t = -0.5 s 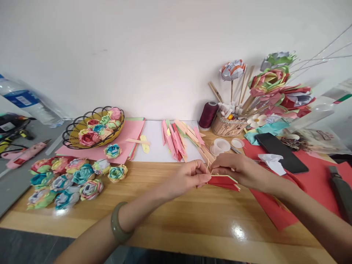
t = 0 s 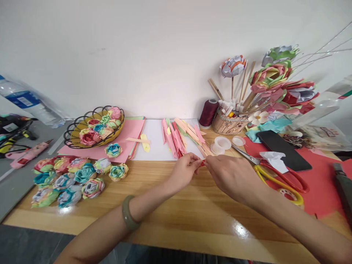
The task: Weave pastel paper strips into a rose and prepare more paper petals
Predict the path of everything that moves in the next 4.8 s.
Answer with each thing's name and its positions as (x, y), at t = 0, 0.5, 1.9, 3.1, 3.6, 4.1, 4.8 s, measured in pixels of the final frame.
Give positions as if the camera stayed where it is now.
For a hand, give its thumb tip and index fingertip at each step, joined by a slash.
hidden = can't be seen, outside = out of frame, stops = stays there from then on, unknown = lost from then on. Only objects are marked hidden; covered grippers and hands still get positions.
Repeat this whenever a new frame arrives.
red folded paper petal bundle: (203, 163) (203, 156) (209, 164) (200, 187) stops
thin yellow tying thread: (210, 164) (210, 163) (216, 169) (232, 162) (231, 160) (230, 160) (209, 163)
left hand: (202, 160)/(200, 164) (203, 152)/(200, 158) (210, 158)/(206, 160) (201, 183)/(204, 187) (200, 183)/(201, 178) (201, 184)/(197, 186) (199, 186)/(196, 185)
right hand: (213, 165)/(212, 169) (212, 167)/(208, 172) (219, 171)/(212, 170) (203, 180)/(202, 184) (208, 179)/(204, 182) (198, 177)/(197, 179) (207, 184)/(208, 189)

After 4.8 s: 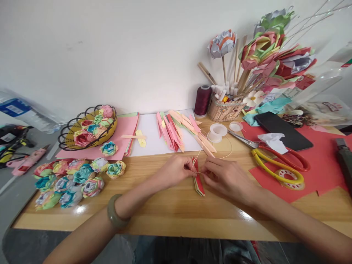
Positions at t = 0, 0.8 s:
left hand: (197, 175)/(194, 175) (190, 174)/(193, 177)
right hand: (204, 172)/(206, 177) (201, 171)/(197, 173)

